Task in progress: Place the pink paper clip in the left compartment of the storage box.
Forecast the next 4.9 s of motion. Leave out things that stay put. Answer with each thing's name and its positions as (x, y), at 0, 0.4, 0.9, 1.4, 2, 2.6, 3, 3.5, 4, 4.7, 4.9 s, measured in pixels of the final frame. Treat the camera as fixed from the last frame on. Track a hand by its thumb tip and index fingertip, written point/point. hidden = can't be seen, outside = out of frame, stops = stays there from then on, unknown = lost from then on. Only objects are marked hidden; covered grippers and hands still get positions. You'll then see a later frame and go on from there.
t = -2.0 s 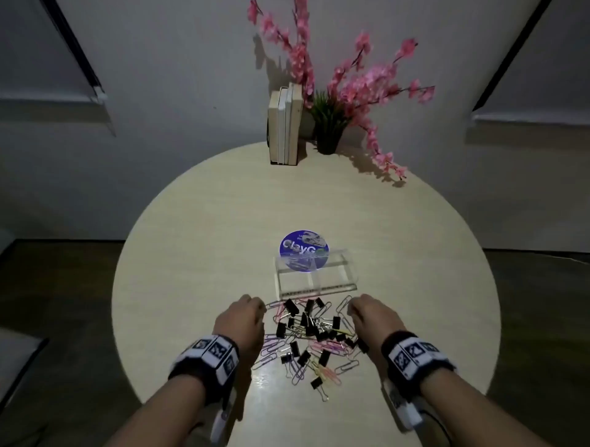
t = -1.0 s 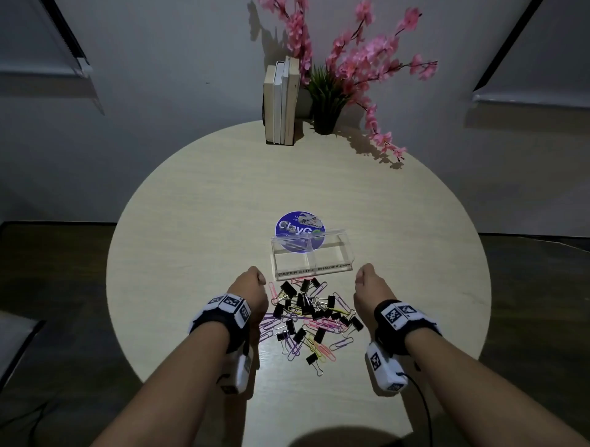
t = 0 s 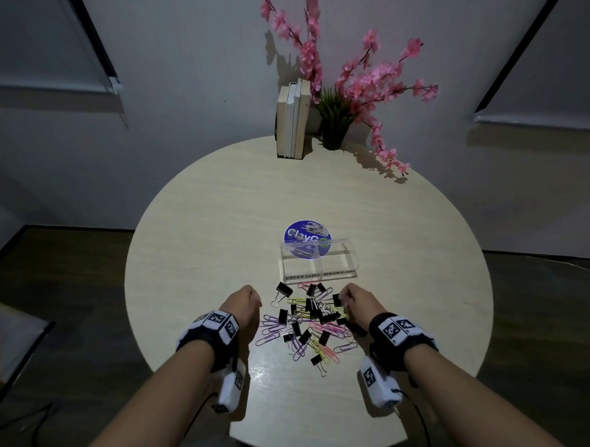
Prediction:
pink paper clips: hidden hidden hidden (343, 304) (297, 243) (298, 254) (300, 262) stops
purple paper clips: (269, 327) (273, 321) (277, 313) (276, 308) (271, 271) (290, 264) (302, 259) stops
left hand: (251, 296)/(257, 302) (274, 326)/(270, 309) (278, 313)/(272, 306) (274, 305)/(269, 302) (264, 264)/(266, 269) (305, 257)/(307, 255) (299, 269)/(300, 268) (292, 302)/(289, 294) (308, 251)/(302, 257) (309, 259)/(306, 261) (307, 258)/(303, 259)
right hand: (350, 299)/(340, 303) (337, 326)/(341, 320) (342, 317)/(337, 314) (344, 307)/(348, 306) (297, 246)/(297, 250) (346, 273)/(349, 283) (352, 296)/(346, 290) (360, 295)/(354, 292) (331, 296)/(331, 294) (334, 297)/(337, 294) (334, 298)/(337, 295)

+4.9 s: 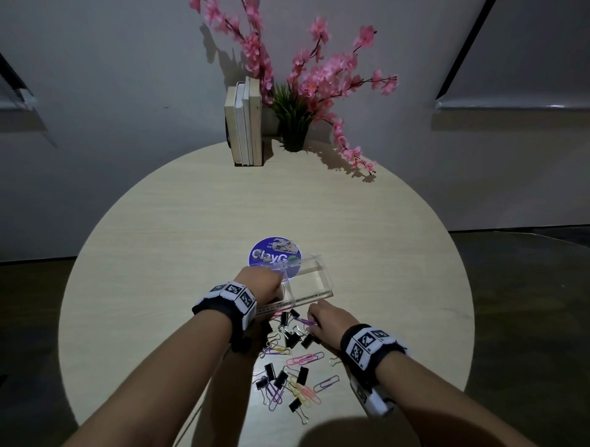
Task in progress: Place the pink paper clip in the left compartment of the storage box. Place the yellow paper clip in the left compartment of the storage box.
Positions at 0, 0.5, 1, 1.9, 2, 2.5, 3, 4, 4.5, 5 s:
left hand: (275, 285)/(271, 286) (281, 295)/(281, 290) (277, 287)/(276, 288) (248, 346)/(253, 342) (256, 348)/(255, 343) (270, 381)/(269, 377) (265, 348)/(272, 337) (274, 329)/(278, 326) (279, 340)/(251, 351) (263, 330)/(252, 342)
right hand: (309, 325)/(312, 323) (320, 327)/(325, 326) (324, 325)/(330, 322) (329, 323)/(328, 334) (335, 329)/(326, 336) (326, 309)/(335, 321) (311, 346)/(312, 351) (309, 329)/(304, 321) (322, 386)/(322, 376) (322, 343)/(317, 338)

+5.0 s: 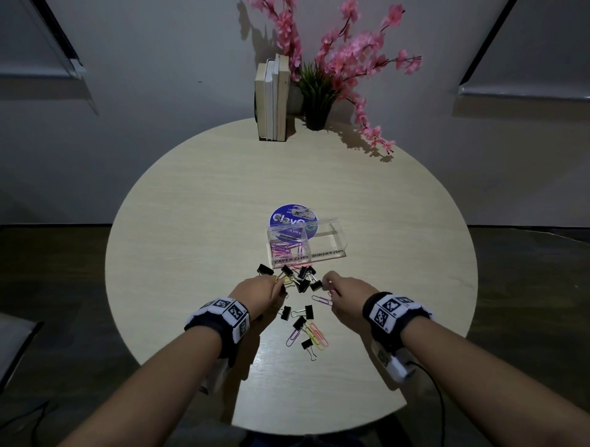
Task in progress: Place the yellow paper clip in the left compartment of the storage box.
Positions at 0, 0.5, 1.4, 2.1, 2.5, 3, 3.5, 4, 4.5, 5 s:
yellow and pink paper clips: (316, 335) (316, 335) (315, 331) (313, 313) (324, 282) (307, 267) hidden hidden hidden hidden
left hand: (282, 277)/(271, 288) (305, 330)/(286, 316) (298, 303)/(293, 296) (272, 305)/(275, 295) (262, 285)/(264, 278) (245, 276)/(241, 276) (248, 285)/(242, 286) (272, 273)/(272, 274) (277, 287)/(273, 283) (278, 282)/(272, 281)
right hand: (334, 292)/(329, 289) (317, 301)/(321, 296) (313, 341)/(328, 328) (318, 315)/(324, 314) (319, 284)/(322, 283) (305, 268)/(309, 276) (312, 271)/(298, 262) (311, 268)/(300, 264) (310, 271)/(312, 266) (324, 269)/(317, 268)

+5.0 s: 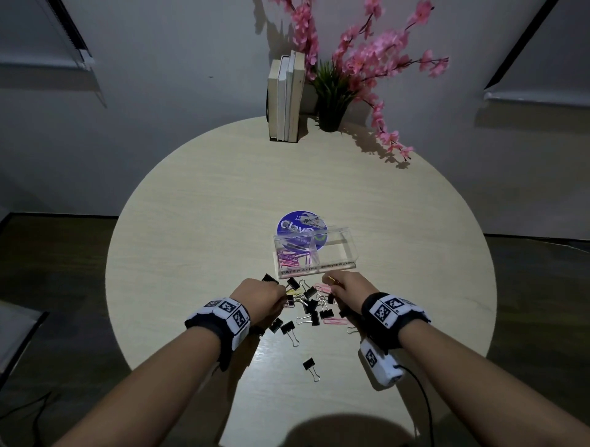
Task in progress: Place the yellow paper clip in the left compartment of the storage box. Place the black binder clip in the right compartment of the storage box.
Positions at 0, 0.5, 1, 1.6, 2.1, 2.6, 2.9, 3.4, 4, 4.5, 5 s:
yellow paper clip: (293, 293) (293, 293) (295, 292) (298, 291) (292, 295) (248, 262) (259, 261) (276, 260) (297, 259) stops
large black binder clip: (269, 279) (269, 279) (269, 279) (269, 279) (269, 279) (269, 279) (269, 279) (269, 280) (270, 281) (270, 290) (258, 306)
left hand: (284, 295)/(277, 294) (274, 283)/(278, 284) (293, 290)/(267, 303) (283, 296)/(289, 287) (285, 287)/(280, 286) (243, 266)/(247, 256) (266, 249)/(251, 258) (305, 256)/(305, 249) (271, 299)/(269, 266) (269, 297)/(270, 283) (252, 306)/(258, 309)
right hand: (333, 285)/(326, 282) (333, 298)/(338, 306) (332, 309)/(335, 315) (333, 304)/(340, 305) (327, 307)/(304, 295) (292, 247)/(284, 247) (299, 243)/(297, 249) (356, 302)/(358, 292) (341, 303)/(351, 303) (343, 287)/(353, 306) (322, 309)/(322, 289)

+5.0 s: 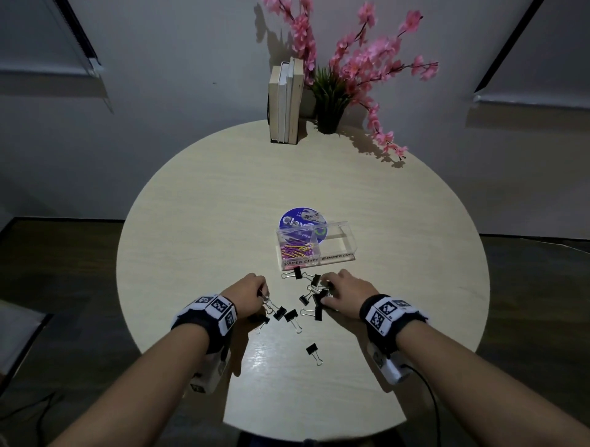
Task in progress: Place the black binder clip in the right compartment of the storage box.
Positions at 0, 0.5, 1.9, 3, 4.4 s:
large black binder clip: (263, 295) (262, 314) (336, 235) (337, 243) (337, 243)
left hand: (257, 295)/(263, 297) (263, 319)/(258, 303) (334, 240)/(339, 225) (285, 300)/(293, 297) (283, 284)/(278, 284)
right hand: (324, 297)/(323, 280) (317, 296)/(321, 284) (360, 265)/(357, 273) (326, 292)/(328, 283) (359, 283)/(356, 282)

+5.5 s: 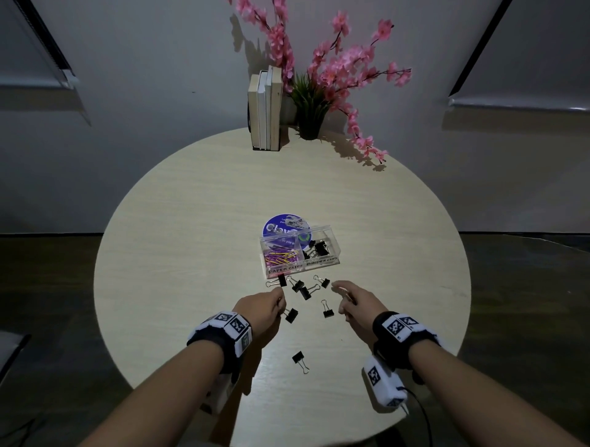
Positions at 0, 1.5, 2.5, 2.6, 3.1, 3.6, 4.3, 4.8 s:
black binder clip: (298, 357) (313, 345) hidden hidden hidden hidden hidden hidden
black binder clip: (291, 315) (274, 301) hidden hidden hidden hidden hidden hidden
left hand: (275, 304)/(279, 307) (276, 286)/(261, 302) (276, 292)/(274, 275) (278, 292)/(273, 281) (288, 291)/(274, 289) (288, 283)/(280, 280) (297, 289)/(299, 278) (301, 286)/(293, 283)
right hand: (349, 303)/(331, 289) (304, 337)/(310, 329) (333, 284)/(323, 270) (330, 289)/(323, 276) (323, 293)/(331, 288) (341, 296)/(336, 291) (307, 310)/(303, 292) (325, 293)/(326, 292)

